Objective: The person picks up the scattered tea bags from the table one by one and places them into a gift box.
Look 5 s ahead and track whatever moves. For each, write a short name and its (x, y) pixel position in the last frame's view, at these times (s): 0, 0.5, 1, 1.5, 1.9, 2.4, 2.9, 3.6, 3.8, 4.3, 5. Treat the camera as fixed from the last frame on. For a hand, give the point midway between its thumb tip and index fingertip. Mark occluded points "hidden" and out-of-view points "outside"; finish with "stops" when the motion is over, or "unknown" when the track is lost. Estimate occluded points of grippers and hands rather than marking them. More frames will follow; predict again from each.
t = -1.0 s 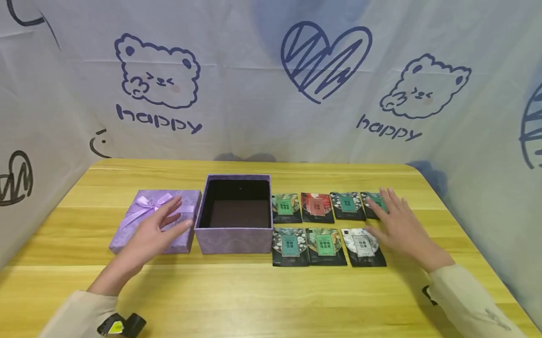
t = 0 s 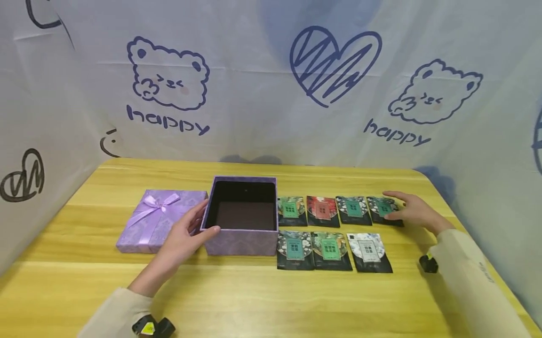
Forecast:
teal and black tea bag: (384, 209) (385, 210) (385, 210) (385, 207) (377, 206) (362, 206) (346, 206) (319, 203) (311, 199) (296, 192) (265, 190)

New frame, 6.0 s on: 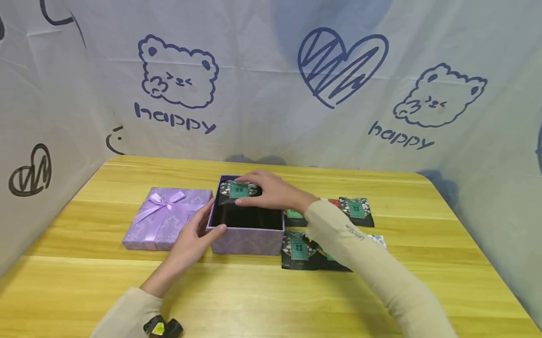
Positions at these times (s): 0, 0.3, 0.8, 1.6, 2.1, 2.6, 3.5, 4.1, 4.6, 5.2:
teal and black tea bag: (239, 192) (236, 194) (236, 199) (246, 216) stops
right hand: (236, 190) (234, 192) (233, 198) (237, 191) (257, 192) (295, 205) (343, 229) (360, 242) (367, 248) (366, 251)

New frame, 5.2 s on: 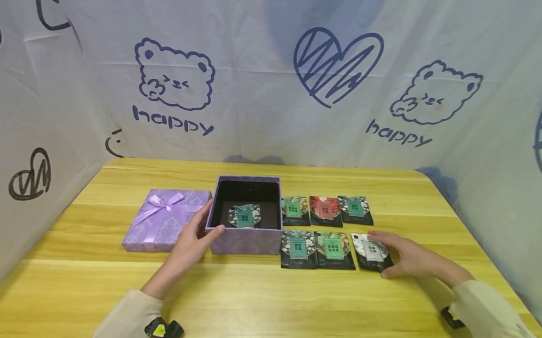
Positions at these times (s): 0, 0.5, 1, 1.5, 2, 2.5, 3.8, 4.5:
white and black tea bag: (373, 252) (371, 241) (364, 233) (345, 229) (336, 219) (324, 214) (280, 201) (250, 198)
right hand: (364, 249) (364, 241) (356, 232) (341, 227) (331, 220) (320, 214) (277, 201) (249, 201)

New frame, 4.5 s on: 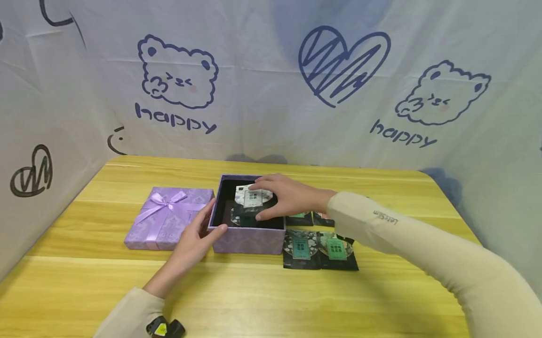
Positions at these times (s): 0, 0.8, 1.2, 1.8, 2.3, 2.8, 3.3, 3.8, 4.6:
white and black tea bag: (253, 199) (244, 204) (246, 207) (250, 217) stops
right hand: (252, 201) (243, 204) (243, 204) (247, 196) (273, 176) (303, 177) (326, 187) (343, 200) (355, 211)

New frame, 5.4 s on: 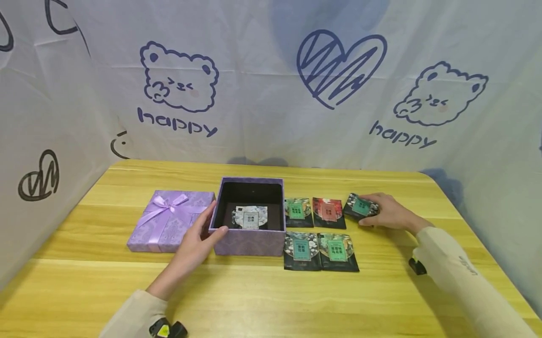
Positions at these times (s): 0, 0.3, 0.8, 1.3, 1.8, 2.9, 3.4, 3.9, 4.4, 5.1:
teal and black tea bag: (361, 207) (358, 206) (351, 206) (340, 208) (330, 209) (293, 203) (277, 206) (261, 208) (252, 205) (249, 208)
right hand: (352, 207) (349, 206) (344, 206) (334, 207) (325, 207) (290, 203) (276, 205) (258, 207) (250, 202) (248, 205)

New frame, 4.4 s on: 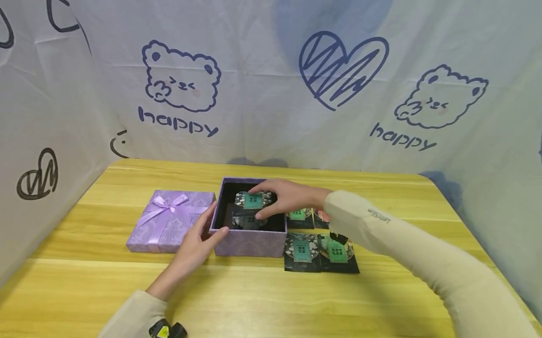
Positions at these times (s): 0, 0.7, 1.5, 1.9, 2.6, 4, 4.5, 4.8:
teal and black tea bag: (253, 205) (250, 208) (253, 217) stops
right hand: (251, 202) (249, 205) (253, 197) (270, 188) (304, 201) (331, 240) (333, 248) (334, 250)

